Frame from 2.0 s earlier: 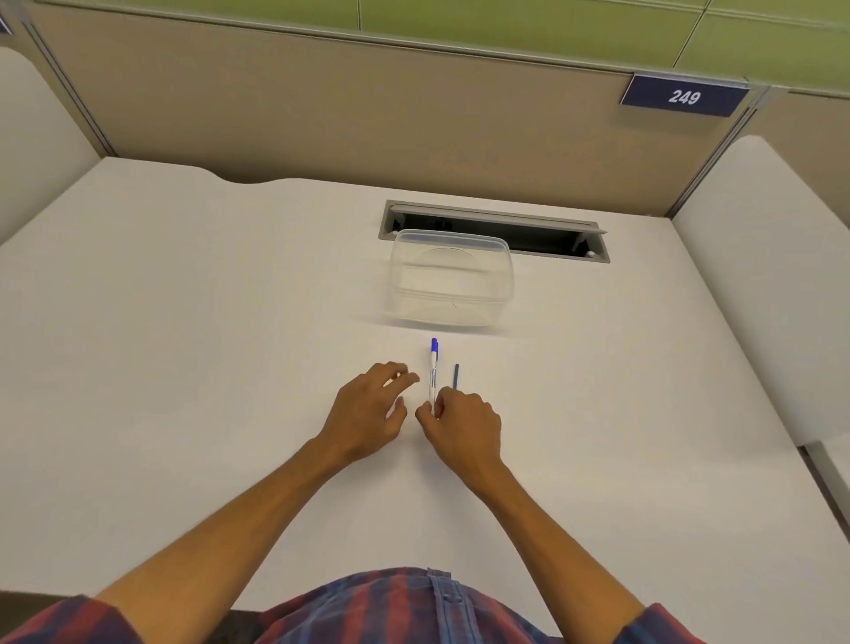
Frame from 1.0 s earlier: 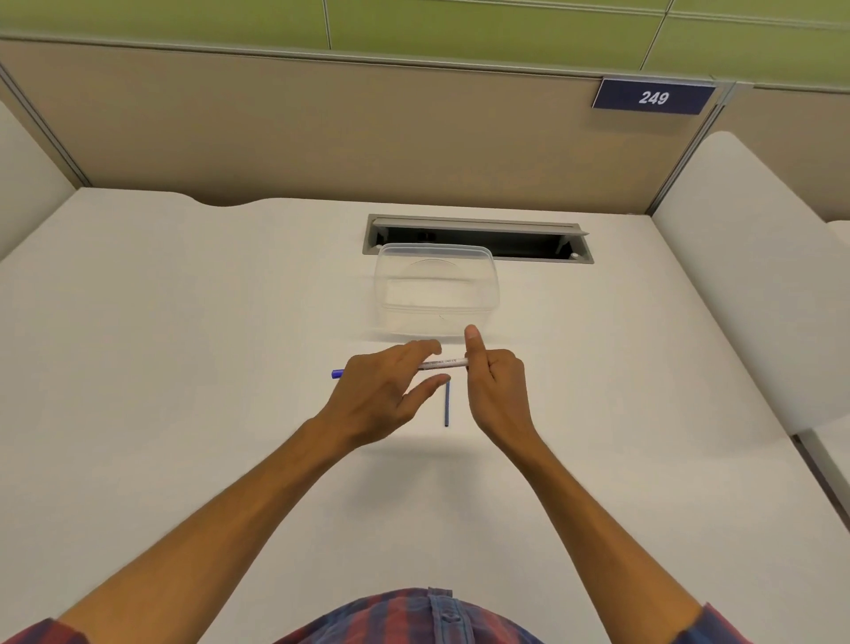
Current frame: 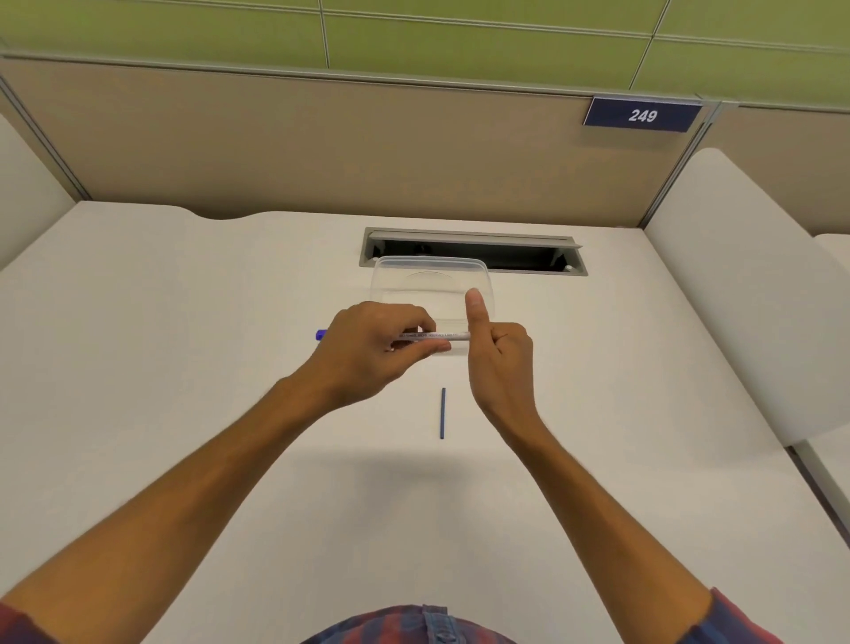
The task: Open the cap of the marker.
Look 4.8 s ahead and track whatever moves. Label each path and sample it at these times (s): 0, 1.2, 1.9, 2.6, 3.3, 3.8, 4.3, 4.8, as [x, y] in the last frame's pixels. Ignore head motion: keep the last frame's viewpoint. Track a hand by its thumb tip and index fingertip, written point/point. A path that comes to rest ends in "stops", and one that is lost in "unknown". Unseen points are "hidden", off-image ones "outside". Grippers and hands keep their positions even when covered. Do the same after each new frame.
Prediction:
white and blue marker pen: [401, 336] [379, 324] [397, 326] [386, 326] [379, 314] [385, 320] [376, 312] [381, 310]
left hand: [445, 340]/[432, 339] [424, 334]/[399, 336] [448, 318]/[419, 347] [445, 321]/[428, 341] [428, 324]/[398, 321] [434, 319]/[417, 334] [429, 319]/[401, 323] [429, 310]/[411, 324]
right hand: [469, 296]/[479, 360] [455, 291]/[453, 344] [485, 266]/[485, 333] [477, 277]/[485, 343] [466, 294]/[460, 344] [471, 298]/[463, 337] [465, 293]/[456, 342] [471, 288]/[469, 331]

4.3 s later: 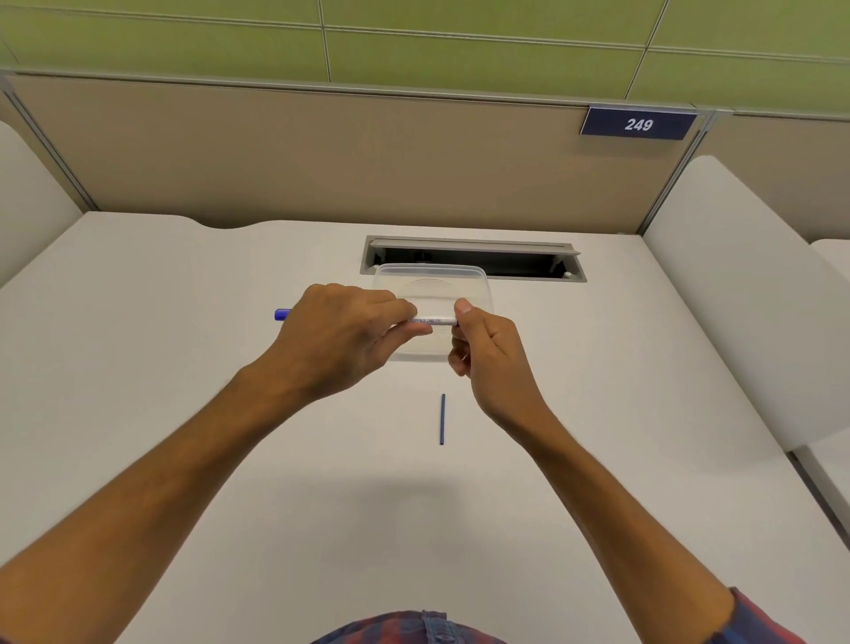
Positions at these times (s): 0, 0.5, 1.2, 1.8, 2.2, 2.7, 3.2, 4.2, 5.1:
left hand: [426, 326]/[399, 329] [426, 316]/[409, 330] [441, 319]/[419, 342] [432, 321]/[409, 332] [433, 316]/[419, 337] [432, 325]/[409, 328] [434, 320]/[422, 333] [422, 316]/[413, 333] [426, 320]/[416, 337]
right hand: [462, 300]/[453, 348] [467, 295]/[465, 337] [484, 297]/[476, 335] [480, 293]/[468, 349] [466, 305]/[457, 329] [473, 300]/[466, 355] [467, 312]/[463, 329] [456, 313]/[453, 328] [461, 314]/[456, 335]

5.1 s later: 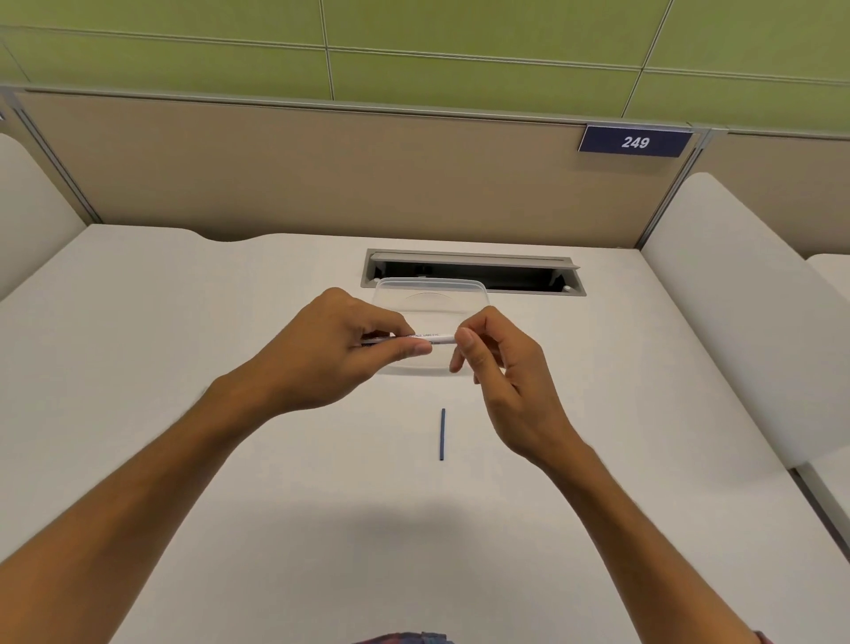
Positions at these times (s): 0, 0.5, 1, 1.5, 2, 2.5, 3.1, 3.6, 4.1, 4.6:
white and blue marker pen: [369, 341] [366, 334] [364, 340] [361, 343] [351, 343] [350, 346] [356, 355] [347, 349] stops
short bright blue cap: hidden [462, 345] hidden hidden hidden hidden hidden [446, 344] [441, 355] [447, 350]
left hand: [426, 339]/[416, 355] [422, 348]/[398, 346] [424, 343]/[410, 353] [420, 344]/[405, 357] [410, 348]/[395, 359] [405, 346]/[397, 358] [416, 358]/[435, 346] [397, 347]/[430, 329] [401, 357]/[393, 364] [397, 355]/[392, 362]
right hand: [461, 332]/[456, 353] [466, 320]/[458, 375] [467, 330]/[457, 361] [457, 334]/[449, 365] [454, 335]/[444, 352] [444, 347]/[439, 361] [454, 327]/[450, 377] [438, 346]/[437, 348] [446, 335]/[443, 377] [438, 354]/[439, 349]

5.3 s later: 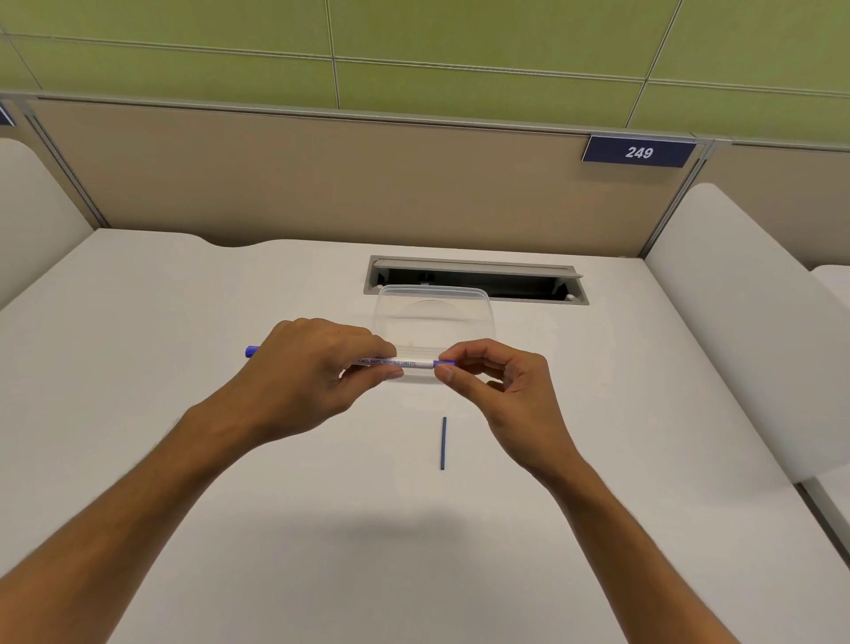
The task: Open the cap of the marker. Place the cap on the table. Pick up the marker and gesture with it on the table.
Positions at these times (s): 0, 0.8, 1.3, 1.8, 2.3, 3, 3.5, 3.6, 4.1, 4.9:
white and blue marker pen: [343, 359] [339, 356] [329, 360] [317, 376] [314, 391] [309, 396] [310, 394] [311, 394] [337, 411] [407, 376]
short bright blue cap: [445, 364] [441, 359] [433, 367] [441, 388] [413, 430] [407, 435] stops
left hand: [393, 364]/[391, 365] [392, 361]/[390, 364] [381, 368]/[379, 368] [369, 382]/[365, 383] [363, 392]/[364, 393] [356, 399]/[358, 395] [357, 395]/[359, 393] [358, 394]/[360, 394] [374, 409]/[375, 404] [323, 438]/[313, 415]
right hand: [438, 368]/[438, 367] [439, 364]/[432, 361] [444, 372]/[441, 366] [460, 393]/[454, 390] [419, 429]/[420, 437] [405, 442]/[415, 446] [401, 435]/[414, 447] [404, 422]/[415, 429] [402, 411]/[402, 399] [395, 410]/[393, 404]

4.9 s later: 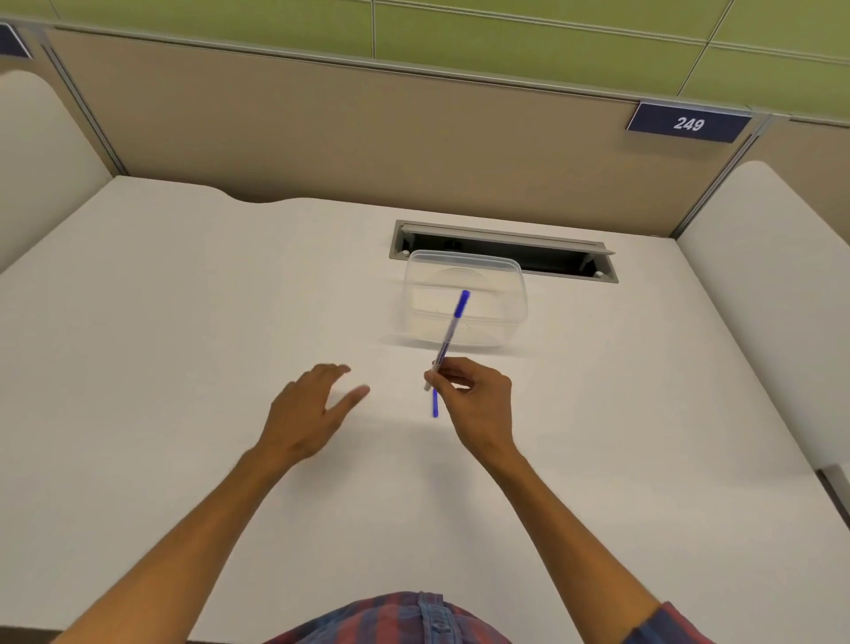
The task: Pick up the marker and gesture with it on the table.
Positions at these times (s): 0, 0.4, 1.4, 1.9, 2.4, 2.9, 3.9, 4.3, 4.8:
white and blue marker pen: [446, 341] [403, 382] [408, 367] [397, 399] [399, 392] [397, 401] [402, 390] [392, 401] [398, 399]
left hand: [361, 397]/[346, 375] [342, 442]/[330, 397] stops
right hand: [433, 374]/[431, 368] [395, 409]/[394, 405] [394, 395]/[400, 390] [389, 423]/[396, 426] [390, 412]/[396, 412] [391, 420]/[395, 420] [391, 411]/[394, 408] [388, 419]/[391, 416] [389, 425]/[394, 423]

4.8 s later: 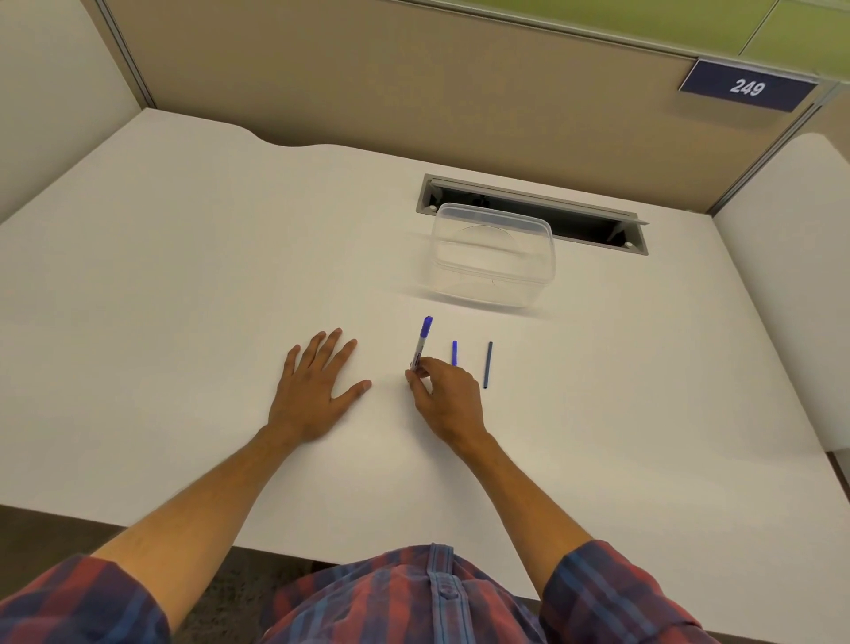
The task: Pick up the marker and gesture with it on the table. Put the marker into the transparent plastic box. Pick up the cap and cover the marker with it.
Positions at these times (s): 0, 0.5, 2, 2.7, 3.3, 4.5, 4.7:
white and blue marker pen: [420, 345] [430, 293] [408, 373] [348, 364] [355, 358] [373, 358] [375, 356]
thin dark blue ink cartridge: hidden [411, 363] [423, 345] [411, 357] [466, 240] [469, 252] [469, 252]
left hand: [363, 381]/[350, 340] [363, 381]/[351, 339] [411, 379]/[417, 367] [349, 362]/[355, 357] [357, 358]/[363, 353] [378, 357]/[381, 351] [382, 356]/[385, 349]
right hand: [410, 369]/[414, 369] [419, 330]/[421, 332] [429, 380]/[430, 375] [422, 354]/[419, 352] [472, 240]/[475, 241] [488, 365]/[491, 373] [491, 361]/[490, 368]

